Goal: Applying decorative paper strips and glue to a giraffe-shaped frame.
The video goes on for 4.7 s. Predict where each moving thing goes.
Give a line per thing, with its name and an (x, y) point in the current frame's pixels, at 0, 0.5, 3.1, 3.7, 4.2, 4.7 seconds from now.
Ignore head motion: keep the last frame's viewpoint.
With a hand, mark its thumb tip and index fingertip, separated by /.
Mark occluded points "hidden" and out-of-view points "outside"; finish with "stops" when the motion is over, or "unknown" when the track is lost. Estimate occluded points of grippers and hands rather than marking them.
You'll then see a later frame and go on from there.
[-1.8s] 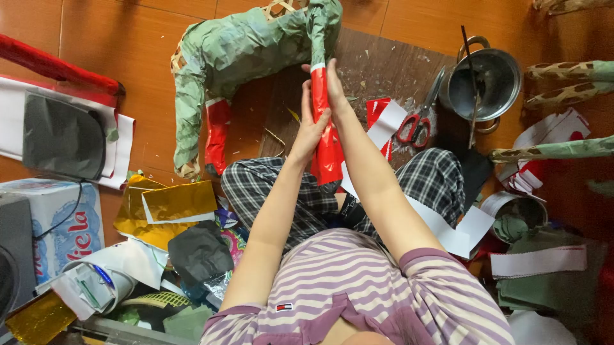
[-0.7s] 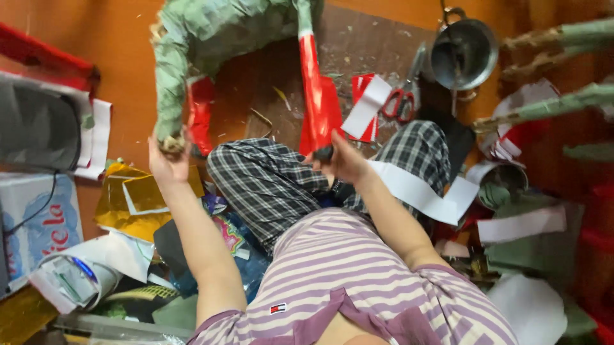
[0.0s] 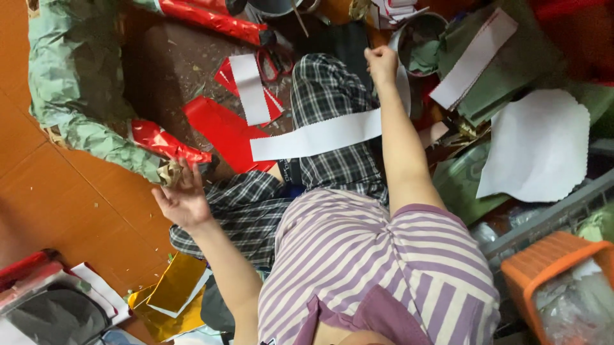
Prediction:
paper-covered bamboo giraffe frame: (77, 65) (44, 89) stops
black paper piece: (343, 42) (350, 32) (349, 94) (227, 163) (213, 174) (252, 169)
black paper sheet: (345, 44) (352, 34) (347, 105) (246, 174) (309, 69) (381, 86)
left hand: (153, 189)/(163, 191) (184, 188)/(186, 172) (202, 173)/(203, 160) (238, 172)/(238, 173) (211, 189)/(208, 183) (228, 180)/(236, 171)
right hand: (367, 50)/(370, 58) (365, 36)/(377, 32) (327, 73)/(322, 65) (248, 167)/(244, 162) (346, 37)/(352, 22) (392, 44)/(401, 32)

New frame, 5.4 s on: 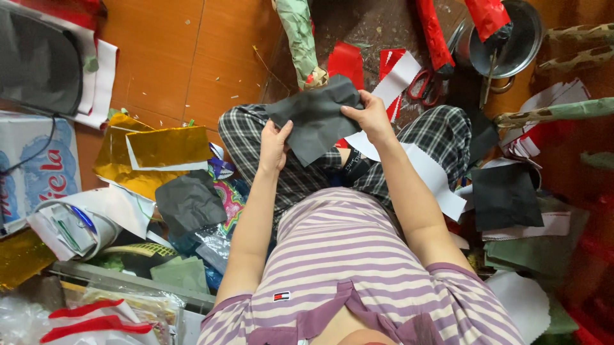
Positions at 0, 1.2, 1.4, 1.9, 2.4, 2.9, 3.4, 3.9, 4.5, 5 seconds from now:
paper-covered bamboo giraffe frame: (297, 27) outside outside outside outside outside outside outside outside outside
black paper piece: (317, 117) (303, 80) (304, 88) (320, 92) (337, 83) (319, 82) (319, 90) (316, 82) (306, 83) (302, 84)
long red paper strip with white back: (427, 172) (427, 172) (427, 172) (427, 172) (427, 172) (427, 172) (427, 172) (427, 172) (421, 163) (387, 136)
left hand: (291, 120)/(284, 110) (312, 90)/(304, 83) (309, 86)/(306, 86) (307, 71)/(306, 62) (319, 69)/(303, 60) (317, 67)/(310, 66) (298, 64)/(317, 55) (317, 67)/(311, 58) (317, 67)/(304, 60) (312, 66)/(299, 59)
right hand: (338, 110)/(345, 98) (316, 75)/(323, 72) (315, 83)/(320, 76) (309, 73)/(319, 69) (368, 105)/(360, 88) (320, 72)/(336, 52) (291, 55)/(304, 17) (331, 25)/(329, 17) (374, 125)/(379, 125) (402, 112)/(402, 104)

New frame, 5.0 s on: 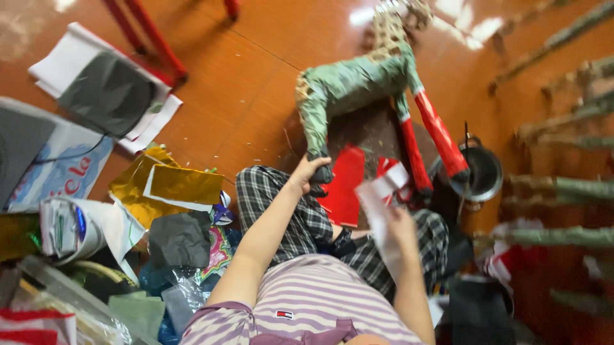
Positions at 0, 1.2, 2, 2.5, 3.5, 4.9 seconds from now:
paper-covered bamboo giraffe frame: (357, 81) (338, 92) (333, 98) (339, 91) (343, 96) (336, 101)
black paper piece: (320, 170) (316, 169) (323, 172) (326, 172) (321, 181) (327, 181)
long red paper strip with white back: (382, 225) hidden (452, 233) (390, 214) (355, 214) (346, 188)
left hand: (333, 159)/(322, 152) (324, 159)/(315, 152) (330, 160)/(321, 155) (333, 157)/(324, 155) (292, 147)/(311, 159) (306, 166)/(308, 170)
right hand: (393, 216)/(393, 211) (428, 165)/(438, 160) (436, 179)/(433, 172) (369, 161)/(369, 152) (322, 177)/(314, 165) (348, 168)/(353, 173)

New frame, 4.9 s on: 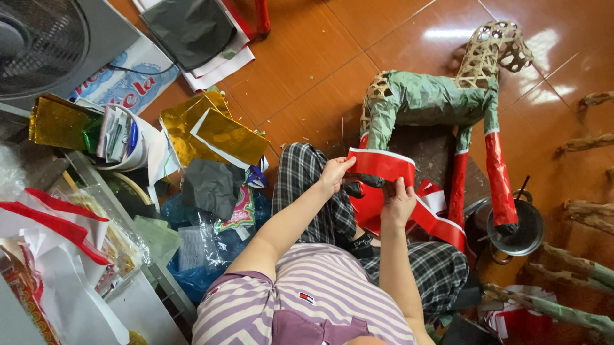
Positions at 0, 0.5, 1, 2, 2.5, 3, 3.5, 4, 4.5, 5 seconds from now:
paper-covered bamboo giraffe frame: (432, 99) (432, 99) (432, 99) (438, 111) (441, 109) (442, 112) (432, 112) (438, 120) (411, 132) (421, 129)
long red paper strip with white back: (411, 196) (418, 193) (427, 190) (424, 193) (429, 200) (429, 208) (433, 191) (376, 96) (409, 148) (398, 139)
left hand: (356, 156)/(355, 160) (360, 155)/(362, 161) (358, 154)/(360, 160) (392, 180)/(371, 151) (387, 164)/(379, 161) (372, 145)/(382, 167) (376, 161)/(367, 141) (403, 123)/(410, 102) (385, 150)/(384, 150) (396, 145)/(392, 148)
right hand: (401, 174)/(404, 181) (402, 170)/(403, 169) (408, 171)/(410, 169) (404, 171)/(402, 174) (409, 177)/(401, 182) (375, 153)/(399, 149) (380, 156)/(386, 158) (373, 163)/(389, 152) (405, 153)/(400, 154) (386, 181)/(383, 180)

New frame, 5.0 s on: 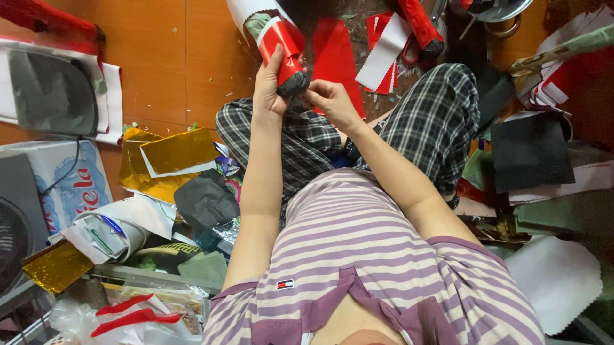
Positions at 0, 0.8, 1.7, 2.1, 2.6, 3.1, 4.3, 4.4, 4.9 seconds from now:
paper-covered bamboo giraffe frame: (259, 23) outside outside outside outside outside outside outside outside
long red paper strip with white back: (276, 36) (255, 18) outside (300, 46) (280, 41) (253, 6) outside outside outside
left hand: (277, 49)/(284, 49) (281, 48)/(277, 49) (279, 45)/(273, 48) (277, 51)/(271, 55) (283, 70)/(254, 61) (278, 90)/(285, 94) (269, 85)/(278, 88) stops
right hand: (305, 93)/(302, 93) (301, 28)/(287, 45) outside (339, 46)/(324, 63) (296, 28)/(289, 22) (321, 54)/(314, 53) (300, 85)/(297, 85) stops

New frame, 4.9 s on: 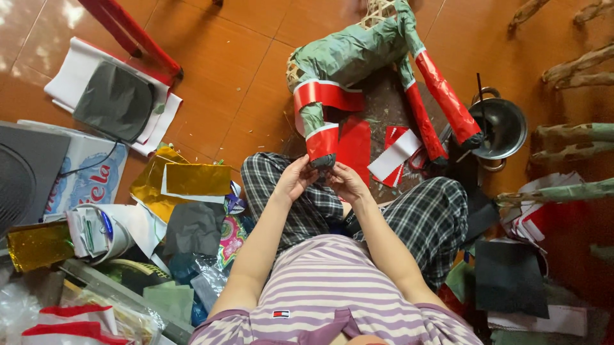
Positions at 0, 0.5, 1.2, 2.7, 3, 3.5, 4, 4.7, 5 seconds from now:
paper-covered bamboo giraffe frame: (350, 56) (345, 55) (341, 55) (324, 117) (325, 117) (325, 117) (327, 118) (325, 95) (324, 91)
black paper piece: (323, 161) (323, 162) (325, 160) (336, 168) (336, 169) (337, 170) (338, 171) (340, 172) (332, 169)
long red paper strip with white back: (317, 95) (312, 96) (305, 97) (339, 137) (340, 137) (340, 137) (324, 102) (304, 124) (296, 117)
left hand: (307, 153)/(310, 156) (308, 154)/(310, 156) (314, 153)/(319, 153) (323, 148)/(331, 152) (329, 150)/(331, 152) (331, 153)/(330, 152) (315, 145)/(339, 150) (297, 149)/(281, 142) (288, 91)/(266, 76)
right hand: (332, 164)/(331, 162) (331, 164)/(329, 162) (333, 158)/(334, 155) (368, 137)/(368, 142) (355, 145)/(376, 137) (356, 153)/(371, 140) (325, 146)/(344, 132) (329, 140)/(340, 131) (322, 150)/(336, 121)

